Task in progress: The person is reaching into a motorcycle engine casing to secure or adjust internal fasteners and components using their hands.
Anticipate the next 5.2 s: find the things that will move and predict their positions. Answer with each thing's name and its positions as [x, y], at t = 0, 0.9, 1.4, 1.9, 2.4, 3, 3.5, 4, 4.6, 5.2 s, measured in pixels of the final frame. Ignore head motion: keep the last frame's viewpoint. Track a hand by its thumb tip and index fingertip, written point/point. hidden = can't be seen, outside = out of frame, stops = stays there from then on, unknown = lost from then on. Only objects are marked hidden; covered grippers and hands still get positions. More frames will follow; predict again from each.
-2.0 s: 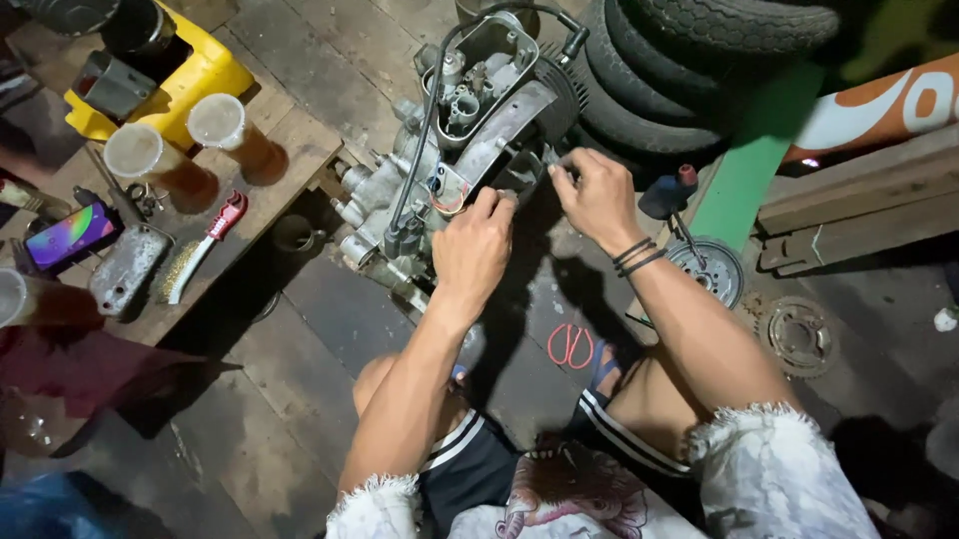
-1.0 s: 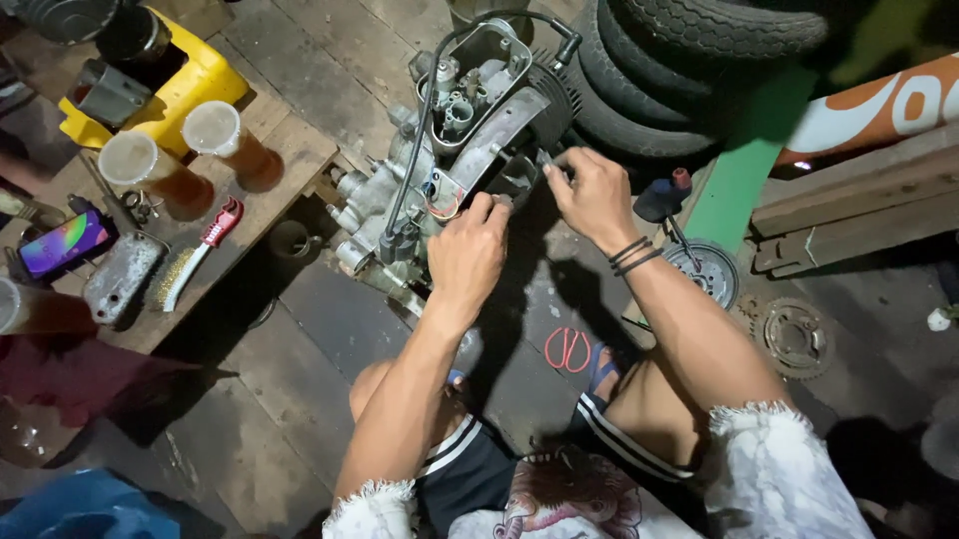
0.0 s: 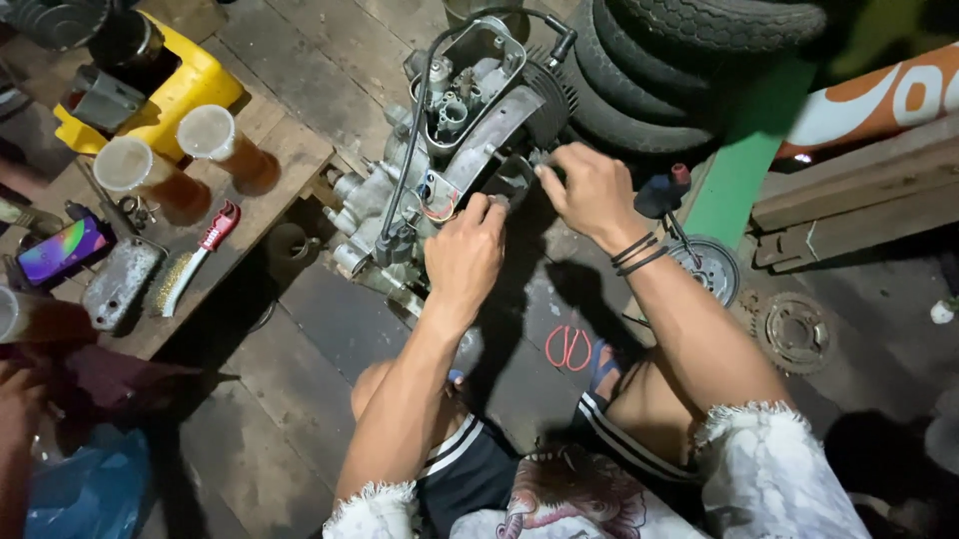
small metal wrench: [541, 162] [553, 178] [569, 168] [528, 181] [534, 189] [531, 179] stops
left hand: [495, 215]/[501, 210] [485, 212]/[490, 217] [482, 229]/[486, 229] [485, 232]/[488, 232] [490, 231]/[491, 232] stops
right hand: [546, 168]/[554, 171] [561, 192]/[573, 189] [574, 167]/[567, 169] [537, 190]/[538, 178] [535, 193]/[536, 192] [532, 183]/[538, 187] stops

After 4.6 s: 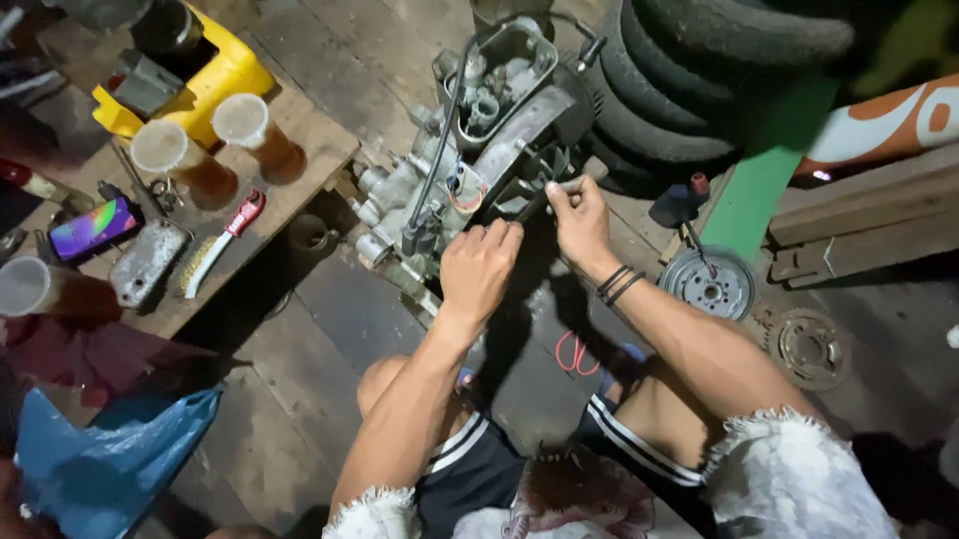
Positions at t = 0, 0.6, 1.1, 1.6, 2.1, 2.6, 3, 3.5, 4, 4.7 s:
right hand: [552, 186]/[558, 192] [552, 181]/[557, 186] [556, 186]/[561, 189] [555, 198]/[562, 199] [555, 194]/[560, 193] [557, 187]/[559, 189] [557, 190]/[559, 194] [556, 189]/[557, 193] [559, 190]/[559, 192] [568, 205]/[572, 188]

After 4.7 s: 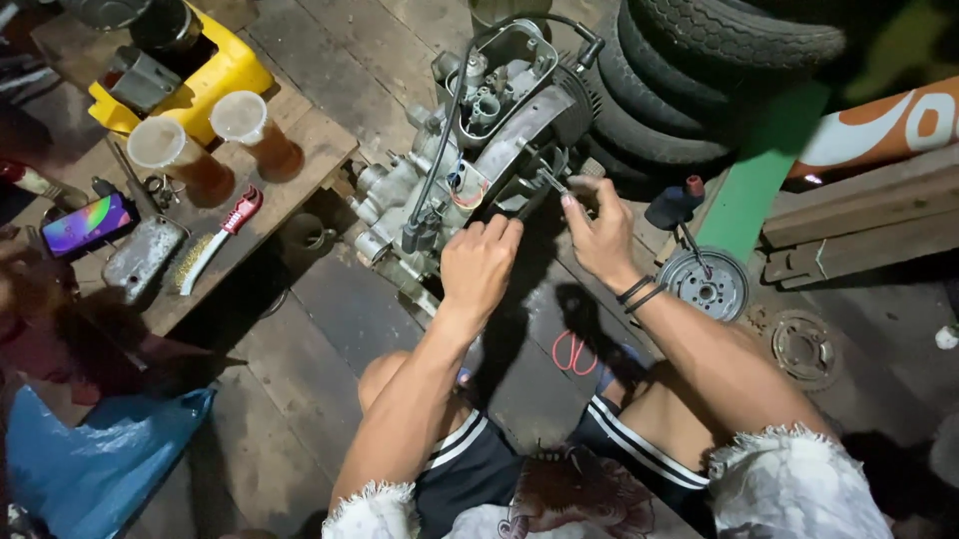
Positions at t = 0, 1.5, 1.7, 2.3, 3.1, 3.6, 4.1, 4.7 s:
small metal wrench: [559, 186] [550, 183] [550, 183] [553, 182] [594, 194] [585, 192] [589, 191] [557, 185]
right hand: [567, 200]/[571, 182] [554, 192]/[558, 185] [550, 192]/[555, 189] [554, 189]/[557, 187] [598, 207]/[602, 204] [592, 205]/[596, 194] [601, 210]/[610, 204] [569, 193]/[576, 191]

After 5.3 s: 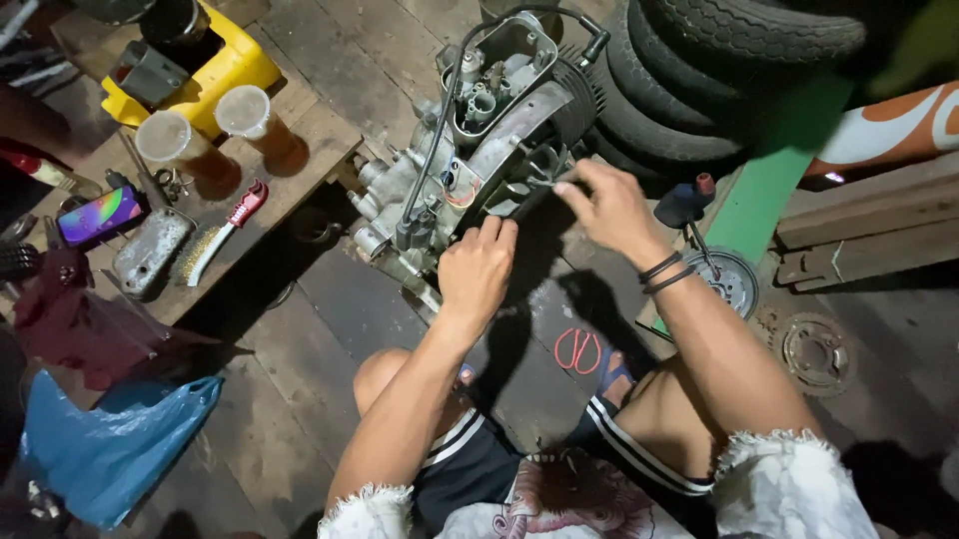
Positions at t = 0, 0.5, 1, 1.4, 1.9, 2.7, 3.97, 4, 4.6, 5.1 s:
small metal wrench: [550, 184] [538, 184] [549, 181] [547, 179] [549, 179] [542, 190] [544, 199] stops
left hand: [500, 232]/[503, 232] [503, 234]/[507, 229] [514, 234]/[507, 227] [513, 236]/[506, 226] [510, 243]/[507, 231] [496, 250]/[508, 233] [522, 304]/[517, 282] [522, 305]/[517, 282] [523, 310]/[519, 286] [522, 314]/[517, 286]
right hand: [560, 191]/[574, 191] [545, 189]/[556, 192] [563, 182]/[573, 182] [556, 185]/[564, 183] [563, 183]/[572, 181] [552, 196]/[564, 193] [550, 201]/[550, 194] [550, 202]/[550, 195] [553, 198]/[552, 192] [546, 207]/[547, 200]

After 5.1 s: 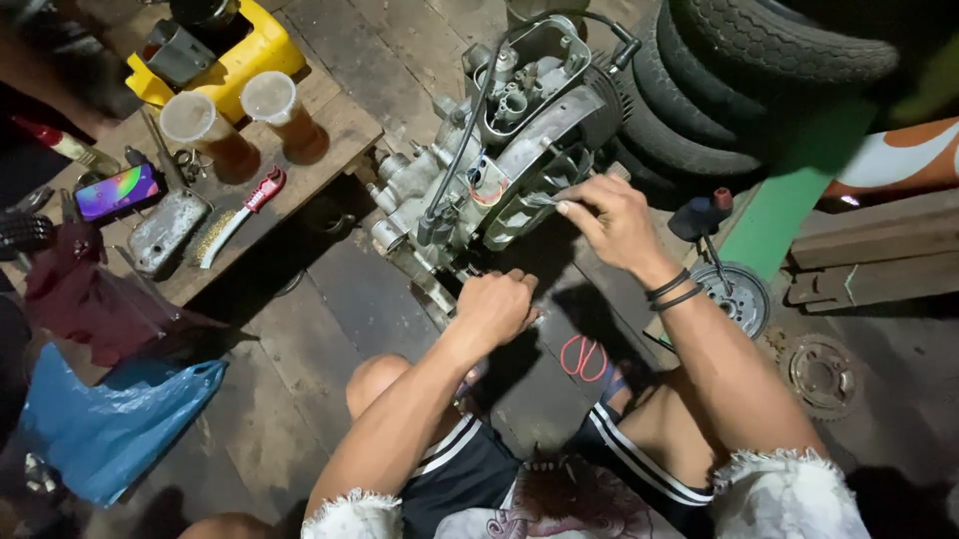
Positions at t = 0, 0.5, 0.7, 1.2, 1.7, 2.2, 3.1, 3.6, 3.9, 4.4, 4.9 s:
small metal wrench: [551, 201] [550, 205] [561, 203] [553, 204] [555, 203] [557, 198] [559, 205] [569, 191] [575, 192] [602, 183] [585, 171]
right hand: [560, 207]/[561, 199] [559, 209]/[557, 202] [572, 205]/[570, 197] [562, 207]/[559, 198] [565, 206]/[562, 199] [569, 203]/[568, 195] [570, 208]/[570, 202] [577, 198]/[579, 195] [589, 199]/[590, 195] [617, 194]/[630, 195] [597, 184]/[598, 166]

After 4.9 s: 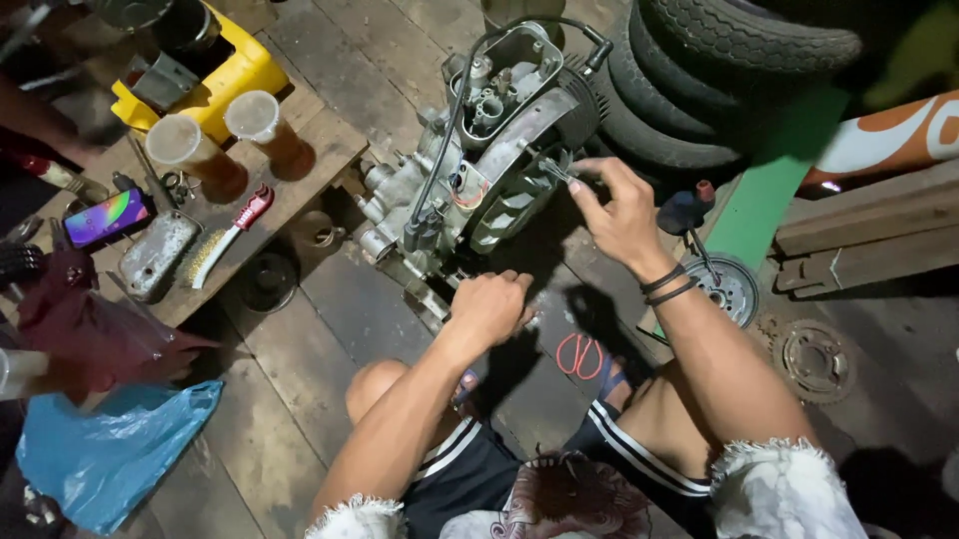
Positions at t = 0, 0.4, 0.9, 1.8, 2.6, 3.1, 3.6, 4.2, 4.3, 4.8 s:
small metal wrench: [562, 175] [572, 179] [557, 181] [561, 179] [556, 192] [592, 165] [565, 181] [554, 183] [564, 189] [592, 188]
right hand: [575, 187]/[574, 169] [586, 195]/[590, 184] [569, 194]/[566, 187] [572, 185]/[575, 184] [564, 197]/[563, 200] [599, 186]/[601, 173] [574, 196]/[584, 202] [566, 198]/[576, 208] [585, 207]/[590, 210] [596, 207]/[598, 214]

